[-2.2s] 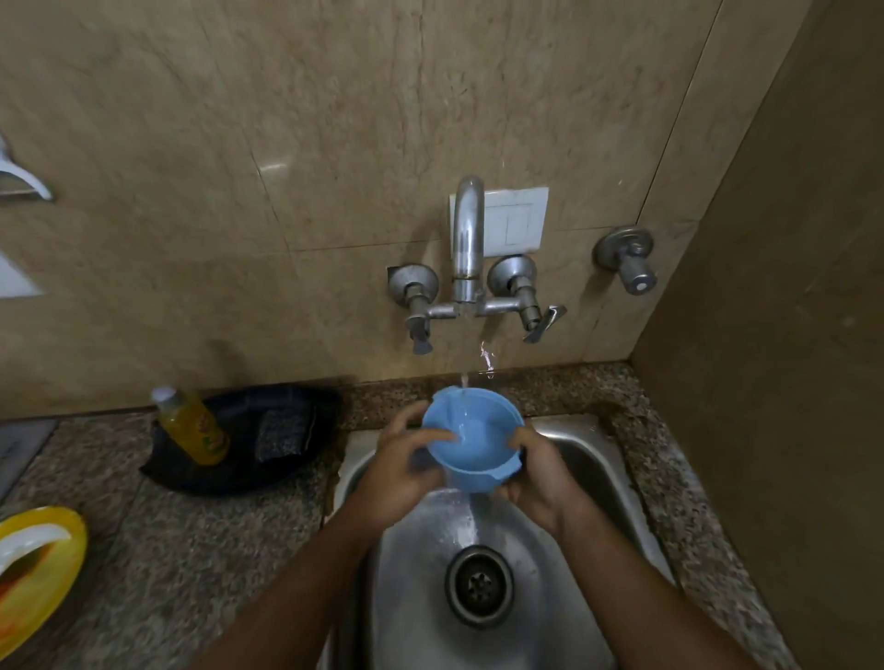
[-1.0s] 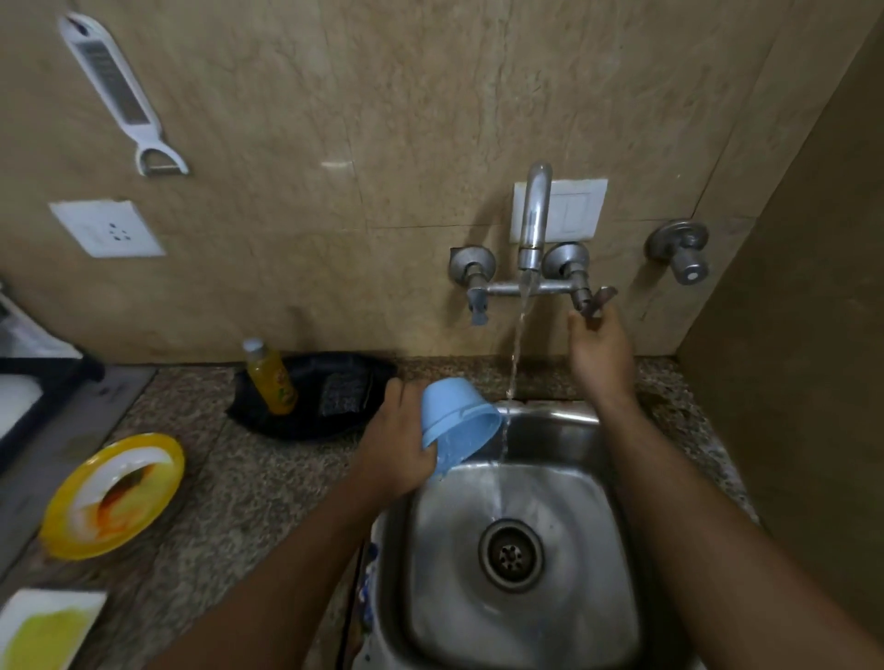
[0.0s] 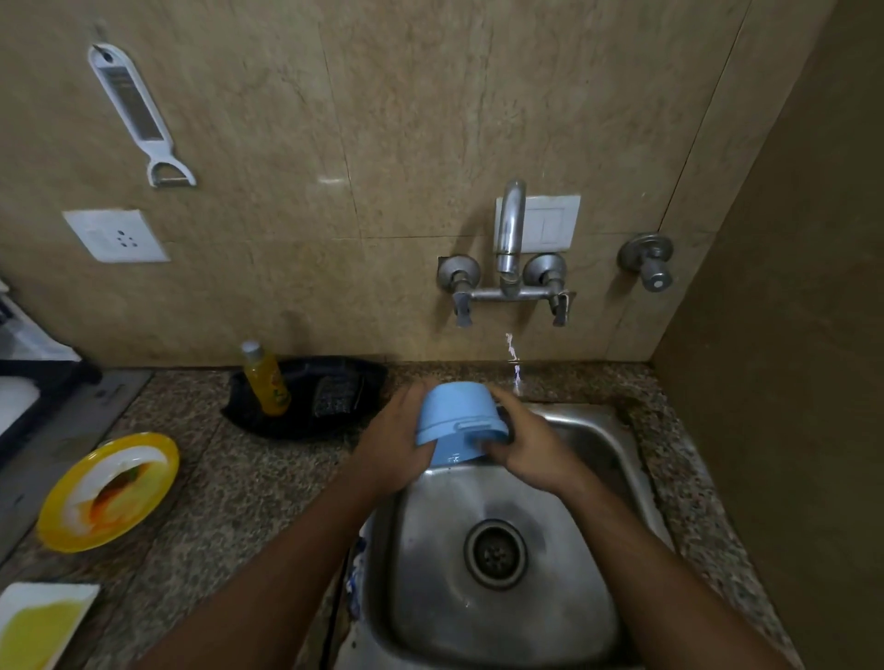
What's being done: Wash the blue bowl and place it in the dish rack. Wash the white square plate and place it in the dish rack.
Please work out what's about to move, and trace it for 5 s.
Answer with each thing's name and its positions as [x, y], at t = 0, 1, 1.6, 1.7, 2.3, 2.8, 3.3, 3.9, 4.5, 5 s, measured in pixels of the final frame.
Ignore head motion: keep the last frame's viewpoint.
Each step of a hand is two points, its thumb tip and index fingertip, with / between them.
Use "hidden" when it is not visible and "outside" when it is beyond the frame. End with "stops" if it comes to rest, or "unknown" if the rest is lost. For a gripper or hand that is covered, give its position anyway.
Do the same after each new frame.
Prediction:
blue plastic bowl: [460, 421] [469, 427] [450, 424] [419, 422] [12, 494] outside outside outside outside outside
white square plate: [41, 630] [41, 630] [41, 630] [41, 630] [41, 630] [41, 630] [41, 630] [41, 630] [41, 630] [35, 657]
left hand: [434, 436]/[433, 380] [455, 464]/[451, 398] [402, 439]/[401, 415] [358, 429]/[377, 448] outside outside outside outside outside outside
right hand: [481, 450]/[479, 389] [508, 446]/[495, 400] [483, 437]/[481, 402] [449, 437]/[449, 399] [1, 522]/[42, 442] outside outside outside [71, 551]/[79, 554] [74, 595]/[83, 604]

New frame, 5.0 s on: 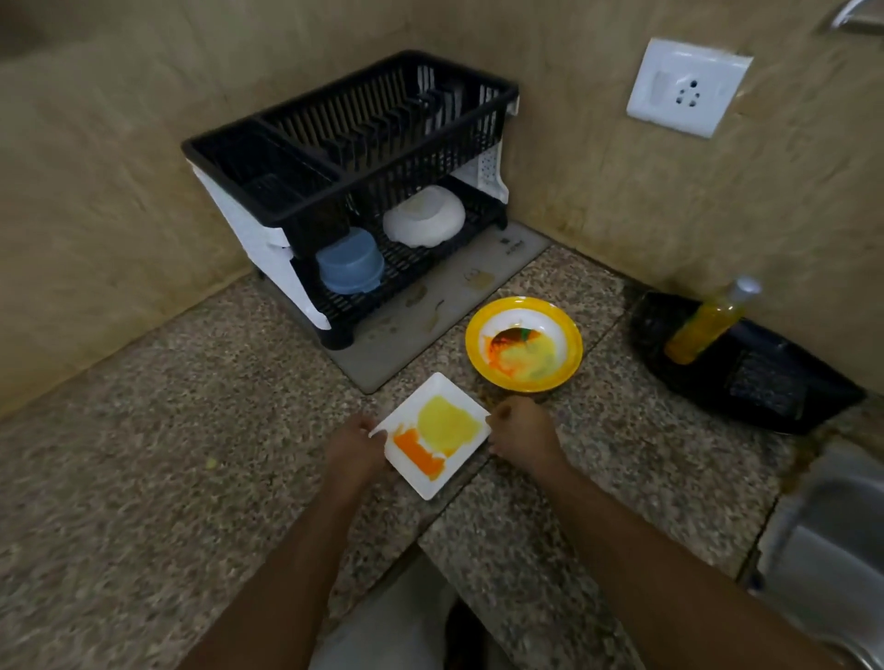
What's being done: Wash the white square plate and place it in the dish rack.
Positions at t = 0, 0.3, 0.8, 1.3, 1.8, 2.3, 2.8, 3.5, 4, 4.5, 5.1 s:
white square plate: [432, 435] [479, 456] [824, 550] outside outside outside outside outside outside outside outside
left hand: [381, 430]/[374, 431] [426, 453]/[431, 458] [782, 524]/[793, 539] outside outside outside outside outside outside outside outside
right hand: [484, 418]/[490, 432] [549, 437]/[547, 452] outside outside outside outside outside outside outside outside outside

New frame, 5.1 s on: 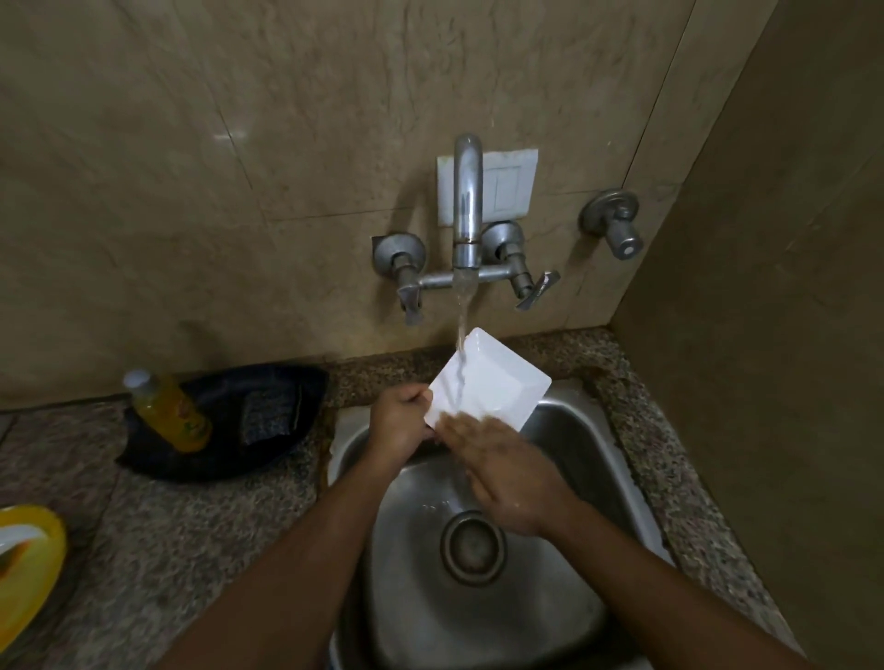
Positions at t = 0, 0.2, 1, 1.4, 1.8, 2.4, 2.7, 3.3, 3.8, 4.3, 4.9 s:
white square plate: [486, 388] [483, 413] [471, 422] [462, 415] [472, 426] [480, 429] [478, 422] [456, 421] [448, 421] stops
left hand: [427, 396]/[441, 395] [431, 403]/[441, 402] [429, 374]/[443, 373] [423, 382]/[427, 388] [441, 387]/[461, 404] [439, 389]/[460, 396] [435, 385]/[457, 393] [426, 383]/[445, 392] [417, 378]/[430, 397] [417, 385]/[425, 405] [416, 391]/[424, 406]
right hand: [468, 471]/[441, 421] [524, 416]/[516, 373] [509, 436]/[512, 435] [499, 439]/[504, 414] [454, 450]/[448, 398] [447, 434]/[446, 383] [441, 442]/[440, 386] [435, 441]/[435, 383] [462, 432]/[473, 379] [458, 451]/[466, 398] [456, 470]/[466, 421]

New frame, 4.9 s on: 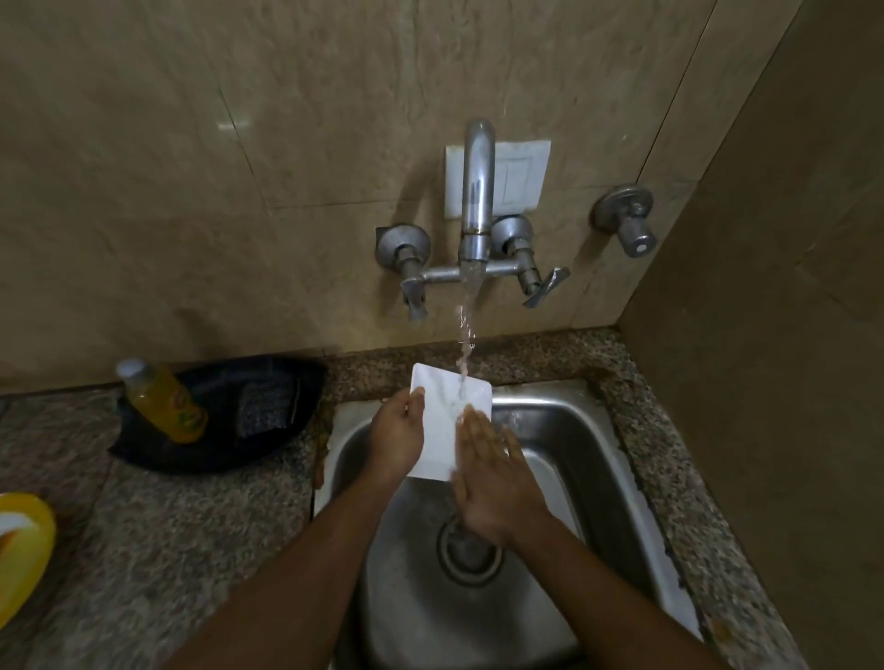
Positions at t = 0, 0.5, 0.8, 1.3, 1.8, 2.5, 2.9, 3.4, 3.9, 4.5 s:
white square plate: [447, 420] [448, 420] [460, 405] [499, 399] [502, 407] [469, 392] [477, 428] [456, 430] [460, 440] [441, 436]
left hand: [417, 387]/[425, 403] [415, 386]/[424, 400] [423, 371]/[435, 386] [455, 363]/[470, 375] [463, 373]/[480, 388] [423, 358]/[434, 364] [436, 381]/[440, 387] [426, 411]/[438, 422] [426, 419]/[439, 421] [416, 377]/[435, 399]
right hand: [456, 469]/[467, 420] [464, 499]/[463, 442] [471, 485]/[469, 431] [481, 487]/[466, 425] [484, 475]/[473, 415] [471, 474]/[455, 414] [514, 425]/[501, 427] [503, 442]/[496, 415] [496, 413]/[494, 392] [441, 435]/[434, 382]

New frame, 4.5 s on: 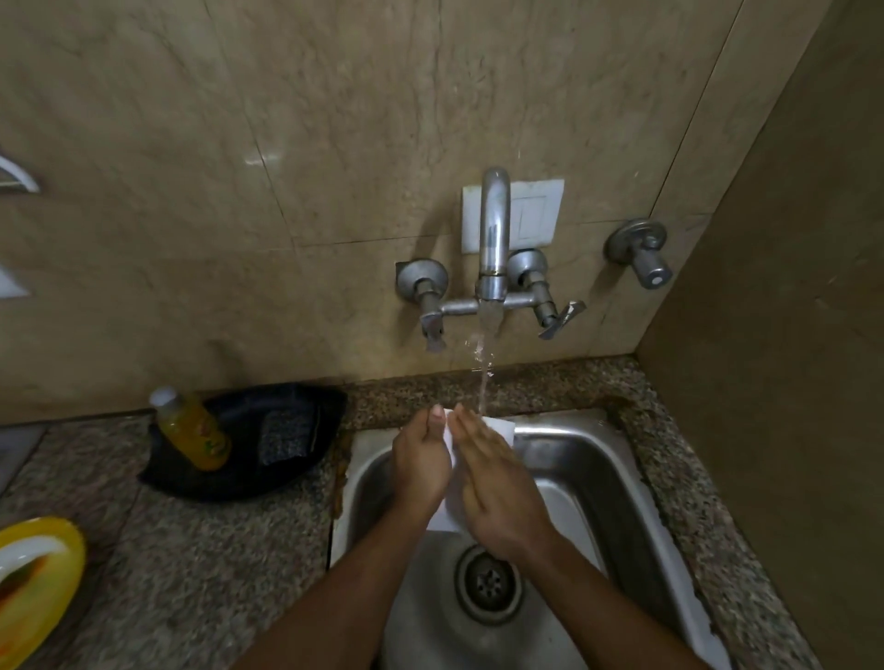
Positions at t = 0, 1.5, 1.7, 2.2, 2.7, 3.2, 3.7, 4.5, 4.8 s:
white square plate: [459, 467] [454, 471] [461, 475] [470, 456] [466, 461] [466, 462] [456, 459] [441, 467] [436, 452]
left hand: [434, 407]/[452, 429] [420, 431]/[438, 438] [418, 436]/[434, 437] [459, 444]/[465, 426] [454, 451]/[456, 429] [450, 449]/[453, 429] [432, 445]/[437, 430] [412, 453]/[421, 442] [403, 444]/[409, 434]
right hand: [459, 467]/[452, 413] [464, 457]/[483, 405] [484, 436]/[485, 408] [465, 440]/[458, 403] [466, 467]/[471, 414] [470, 455]/[476, 408] [469, 449]/[482, 400] [469, 442]/[478, 392] [476, 447]/[478, 400]

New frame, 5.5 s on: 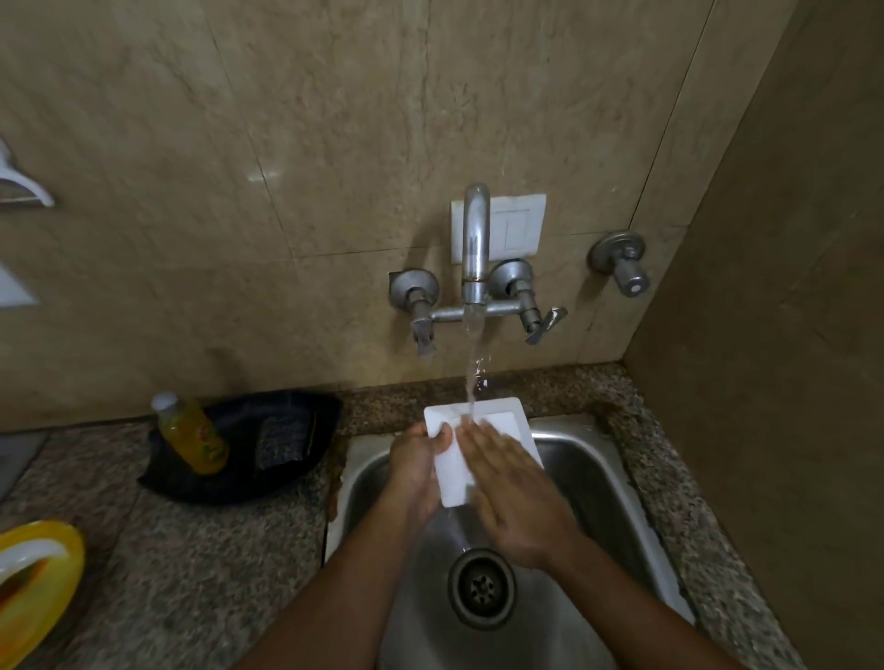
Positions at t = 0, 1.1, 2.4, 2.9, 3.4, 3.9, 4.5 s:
white square plate: [477, 445] [466, 452] [426, 517] [445, 495] [435, 513] [427, 514] outside
left hand: [452, 432]/[459, 423] [431, 425]/[446, 423] [398, 489]/[413, 478] [410, 493]/[406, 471] [400, 508]/[392, 512] [388, 512]/[355, 550] outside
right hand: [468, 482]/[464, 425] [512, 491]/[498, 479] [453, 524]/[445, 494] [479, 489]/[491, 516] [471, 507]/[467, 509] [466, 510]/[471, 524] [10, 597]/[28, 577]

